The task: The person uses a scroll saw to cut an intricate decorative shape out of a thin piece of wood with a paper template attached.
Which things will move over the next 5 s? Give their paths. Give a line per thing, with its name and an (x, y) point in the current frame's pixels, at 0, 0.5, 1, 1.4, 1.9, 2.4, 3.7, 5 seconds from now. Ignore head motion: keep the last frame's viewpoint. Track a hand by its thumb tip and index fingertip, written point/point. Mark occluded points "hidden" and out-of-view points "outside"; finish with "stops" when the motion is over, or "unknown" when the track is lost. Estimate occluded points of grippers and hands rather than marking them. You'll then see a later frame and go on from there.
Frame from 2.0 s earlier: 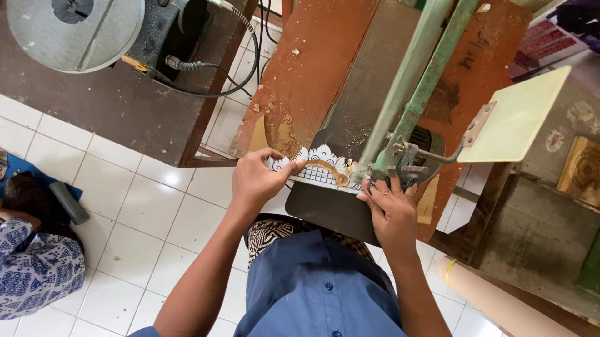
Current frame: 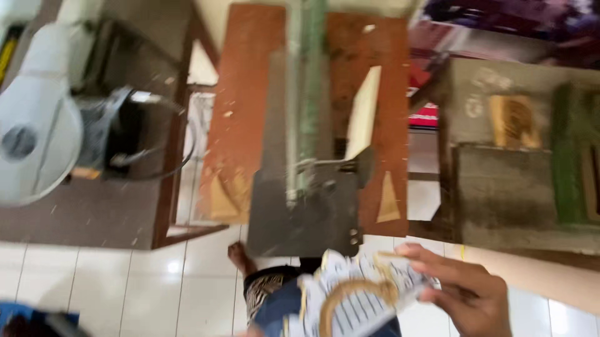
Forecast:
ornate wood piece with white paper template: (356, 298) (357, 275) (333, 241) (326, 232) (328, 239) (332, 243) (306, 208) (302, 202)
right hand: (417, 295)/(413, 264) (420, 286)/(427, 254) (392, 267)/(402, 243) (377, 257)/(386, 236) (376, 247)/(392, 223) (385, 231)/(382, 231) (349, 220)/(347, 205) (343, 213)/(342, 196)

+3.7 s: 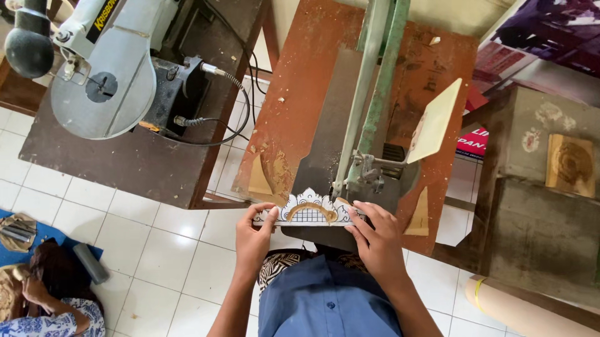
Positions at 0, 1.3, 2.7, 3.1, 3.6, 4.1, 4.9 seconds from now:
ornate wood piece with white paper template: (308, 211) (305, 205) (306, 203) (307, 203) (307, 199) (307, 198) (305, 191)
left hand: (276, 209)/(277, 210) (274, 205)/(272, 202) (275, 203)/(272, 202) (274, 203)/(273, 202) (273, 199)/(271, 196) (274, 195)/(271, 193) (274, 179)/(272, 175)
right hand: (349, 225)/(348, 211) (344, 218)/(344, 202) (347, 212)/(346, 200) (348, 213)/(346, 199) (347, 214)/(345, 201) (345, 214)/(345, 201) (340, 215)/(344, 199)

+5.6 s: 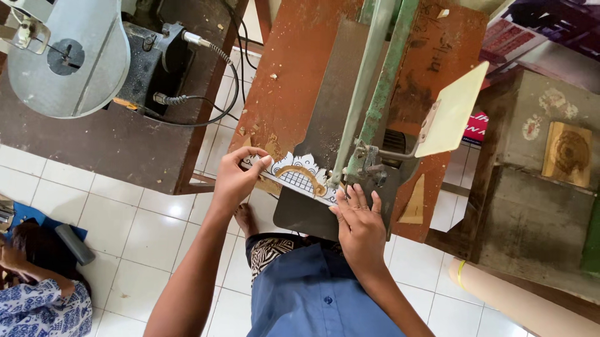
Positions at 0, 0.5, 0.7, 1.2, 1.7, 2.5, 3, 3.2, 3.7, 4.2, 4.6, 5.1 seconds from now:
ornate wood piece with white paper template: (299, 176) (299, 175) (300, 174) (300, 173) (300, 176) (302, 185) (302, 186) (303, 186) (304, 187) (303, 187) stops
left hand: (270, 159)/(267, 154) (272, 159)/(270, 153) (273, 156)/(272, 150) (273, 153)/(271, 149) (270, 157)/(267, 156) (268, 176)/(266, 177) (267, 178)/(265, 180) (267, 178)/(265, 181) (269, 185)/(267, 188) (268, 180)/(266, 181) (267, 172)/(264, 172) (267, 169)/(264, 169)
right hand: (333, 207)/(339, 190) (332, 207)/(338, 192) (332, 206)/(338, 192) (331, 208)/(338, 193) (335, 207)/(341, 192) (344, 203)/(344, 189) (347, 201)/(344, 189) (347, 201)/(344, 187) (349, 200)/(346, 187) (344, 204)/(345, 190) (341, 206)/(342, 190) (337, 208)/(340, 192)

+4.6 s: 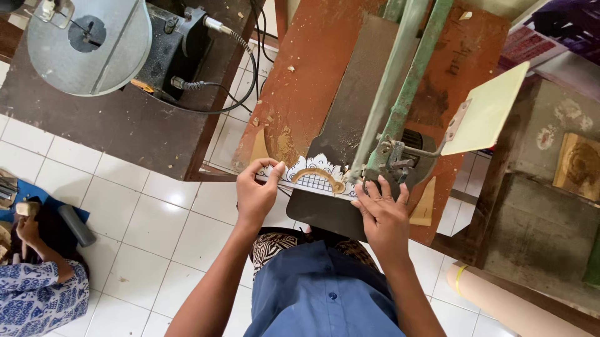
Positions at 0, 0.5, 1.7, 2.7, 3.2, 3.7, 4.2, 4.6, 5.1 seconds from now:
ornate wood piece with white paper template: (316, 178) (315, 176) (319, 194) (358, 305) (324, 246) (327, 250) (339, 241) (339, 236) (307, 202)
left hand: (283, 163)/(280, 163) (284, 160)/(280, 160) (284, 194)/(282, 195) (276, 283)/(273, 273) (259, 252)/(267, 252) (255, 250)/(262, 254) (291, 243)/(291, 228) (263, 238)/(267, 219) (280, 184)/(277, 176)
right hand: (354, 202)/(356, 186) (350, 203)/(355, 188) (363, 200)/(359, 191) (424, 320)/(416, 282) (430, 242)/(426, 230) (457, 260)/(451, 230) (395, 250)/(390, 232) (393, 251)/(393, 235) (343, 238)/(356, 218)

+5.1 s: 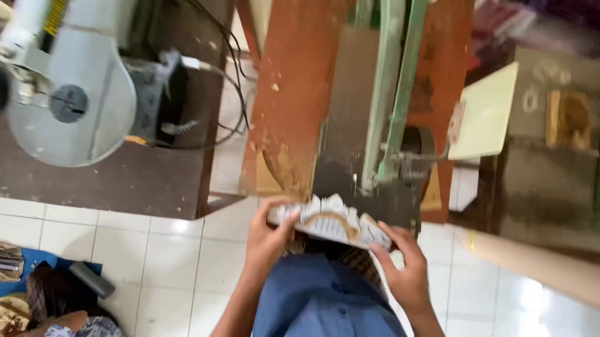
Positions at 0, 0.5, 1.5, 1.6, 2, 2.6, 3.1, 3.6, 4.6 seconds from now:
ornate wood piece with white paper template: (329, 222) (329, 209) (332, 183) (333, 181) (336, 176) stops
left hand: (299, 212)/(293, 205) (303, 185)/(297, 179) (309, 150)/(303, 146) (311, 146)/(306, 143) (318, 139)/(311, 136) (326, 135)/(318, 132) (327, 134)/(319, 132) (326, 134)/(318, 133) (321, 135)/(314, 134)
right hand: (373, 247)/(380, 224) (360, 244)/(372, 225) (356, 228)/(362, 205) (356, 228)/(362, 204) (353, 228)/(361, 205) stops

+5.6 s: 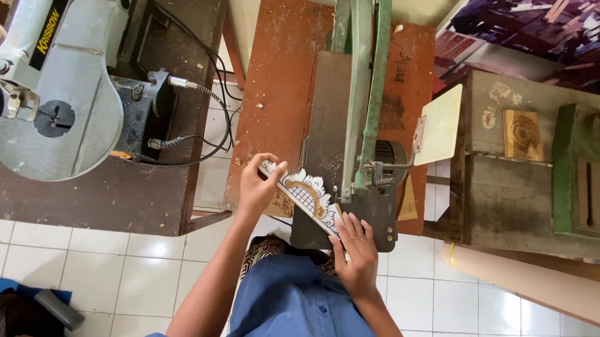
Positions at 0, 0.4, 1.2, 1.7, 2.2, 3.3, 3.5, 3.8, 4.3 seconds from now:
ornate wood piece with white paper template: (305, 196) (304, 209) (304, 209) (302, 208) (299, 225) (288, 247) (289, 246) (292, 247) (297, 250)
left hand: (285, 166)/(280, 166) (311, 181)/(321, 178) (324, 191)/(335, 194) (292, 169)/(312, 152) (285, 207)/(281, 193) (272, 232)/(265, 224) (272, 232)/(267, 226) (274, 233)/(270, 232) (277, 239)/(272, 236)
right hand: (333, 238)/(337, 223) (336, 246)/(337, 232) (335, 246)/(338, 231) (335, 249)/(338, 233) (400, 203)/(401, 208) (381, 218)/(381, 205) (393, 207)/(385, 202) (414, 211)/(411, 208) (369, 201)/(369, 192)

